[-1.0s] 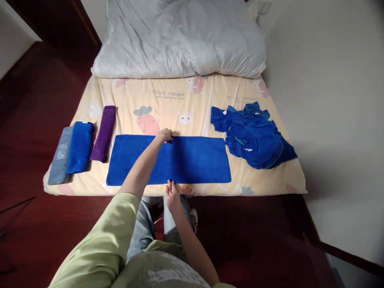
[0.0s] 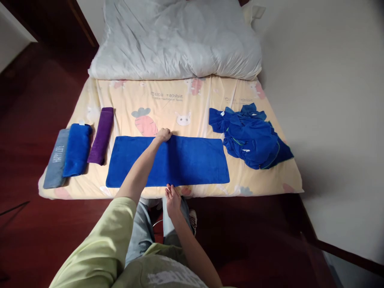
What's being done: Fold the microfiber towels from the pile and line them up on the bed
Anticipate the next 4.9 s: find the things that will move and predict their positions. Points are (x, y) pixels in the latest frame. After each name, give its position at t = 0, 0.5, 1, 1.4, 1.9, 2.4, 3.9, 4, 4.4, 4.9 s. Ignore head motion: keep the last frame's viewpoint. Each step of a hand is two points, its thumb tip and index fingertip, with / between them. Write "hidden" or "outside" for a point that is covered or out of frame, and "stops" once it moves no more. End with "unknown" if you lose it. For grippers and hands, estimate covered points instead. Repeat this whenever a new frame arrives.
blue microfiber towel: (169, 161) (169, 160) (168, 162) (166, 182) (145, 215) (134, 250) (165, 166) (165, 167) stops
left hand: (172, 133)/(170, 135) (172, 133)/(170, 134) (171, 128)/(169, 131) (151, 117)/(150, 128) (40, 123)/(59, 140) (12, 180)/(41, 178) unknown
right hand: (173, 186)/(170, 186) (172, 186)/(170, 187) (175, 189)/(172, 190) (206, 188)/(201, 188) (266, 147)/(247, 154) (246, 162)/(246, 170) (191, 182)/(193, 184) (191, 183)/(194, 184) (194, 187)/(194, 185) (195, 187)/(196, 185)

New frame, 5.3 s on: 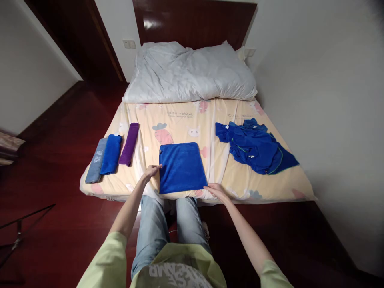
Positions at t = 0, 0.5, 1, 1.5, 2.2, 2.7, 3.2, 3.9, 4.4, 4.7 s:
left hand: (164, 163)/(162, 169) (163, 146)/(162, 145) (161, 144)/(161, 144) (162, 147)/(161, 146) (163, 143)/(163, 142) (176, 150)/(173, 143) (179, 161)/(178, 152) (171, 182)/(168, 170) (165, 188)/(173, 182) (161, 190)/(169, 184)
right hand: (204, 186)/(211, 190) (203, 184)/(212, 190) (205, 181)/(210, 190) (194, 144)/(196, 148) (193, 141)/(194, 141) (184, 150)/(185, 143) (184, 158)/(183, 150) (197, 178)/(197, 166) (202, 186)/(196, 180) (205, 189)/(197, 184)

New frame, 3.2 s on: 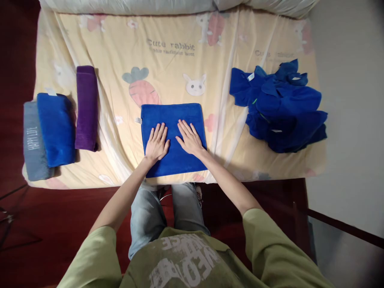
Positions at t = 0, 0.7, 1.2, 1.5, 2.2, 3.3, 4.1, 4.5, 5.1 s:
blue microfiber towel: (173, 140) (174, 139) (175, 142) (175, 147) (175, 153) (175, 144) (175, 145) (175, 146) (175, 153)
left hand: (170, 140)/(168, 126) (161, 170)/(156, 155) (153, 178)/(164, 169) (149, 182)/(159, 172) (143, 178)/(150, 173) (144, 168)/(144, 166) (144, 170)/(142, 169) (161, 177)/(163, 162) (149, 178)/(159, 167)
right hand: (177, 136)/(177, 122) (196, 162)/(197, 147) (202, 172)/(194, 165) (206, 175)/(195, 169) (205, 172)/(199, 168) (206, 162)/(204, 160) (206, 164)/(206, 162) (193, 173)/(189, 161) (207, 175)/(195, 165)

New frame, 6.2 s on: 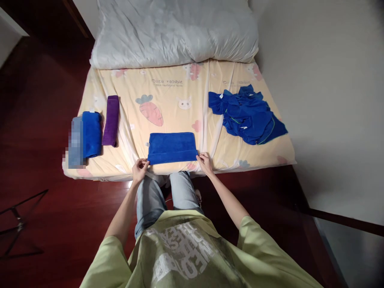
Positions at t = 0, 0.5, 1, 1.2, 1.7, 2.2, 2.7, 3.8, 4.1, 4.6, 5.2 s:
left hand: (149, 161)/(146, 160) (149, 162)/(145, 159) (155, 164)/(161, 154) (154, 164)/(159, 156) (151, 164)/(153, 158) (151, 156)/(148, 153) (157, 164)/(159, 155) (153, 154)/(151, 148) (154, 149)/(151, 145) (158, 153)/(160, 151) (157, 154)/(161, 151)
right hand: (196, 156)/(198, 160) (198, 158)/(198, 156) (193, 161)/(187, 152) (196, 161)/(188, 153) (197, 160)/(194, 155) (196, 152)/(197, 155) (194, 158)/(192, 150) (194, 152)/(195, 149) (194, 149)/(195, 148) (193, 148)/(198, 145) (192, 146)/(199, 148)

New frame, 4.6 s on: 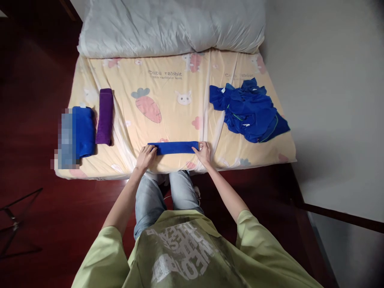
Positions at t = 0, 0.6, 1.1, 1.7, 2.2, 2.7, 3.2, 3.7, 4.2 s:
blue microfiber towel: (174, 147) (174, 146) (151, 126) (117, 128) (120, 118) stops
blue microfiber towel: hidden hidden hidden hidden hidden hidden (266, 115) (264, 122) (297, 103)
left hand: (156, 152)/(158, 150) (155, 153)/(159, 149) (143, 149)/(137, 147) (123, 147)/(115, 148) (147, 189)/(143, 196) (154, 190)/(152, 194) (156, 192)/(155, 195) (157, 197)/(156, 199) (158, 199)/(156, 204)
right hand: (193, 146)/(198, 144) (192, 144)/(199, 146) (140, 119)/(151, 109) (80, 122)/(77, 111) (145, 127)/(153, 118) (207, 186)/(206, 185) (252, 132)/(253, 126) (280, 123)/(278, 120) (375, 50)/outside

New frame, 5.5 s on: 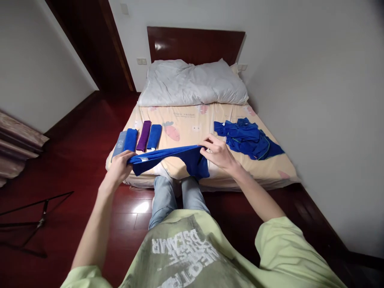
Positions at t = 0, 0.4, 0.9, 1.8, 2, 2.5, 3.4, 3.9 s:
blue microfiber towel: (177, 156) (157, 164) (148, 165) (127, 159) (131, 159) (154, 167) (191, 157) (192, 162)
left hand: (129, 164)/(139, 157) (119, 150)/(121, 144) (132, 133)/(129, 128) (87, 107)/(71, 98) (74, 110)/(64, 103) (95, 139)/(88, 133) (126, 140)/(126, 138) (131, 141)/(128, 141)
right hand: (203, 147)/(196, 148) (196, 158)/(193, 155) (164, 199)/(164, 188) (184, 176)/(180, 177) (196, 179)/(194, 176) unknown

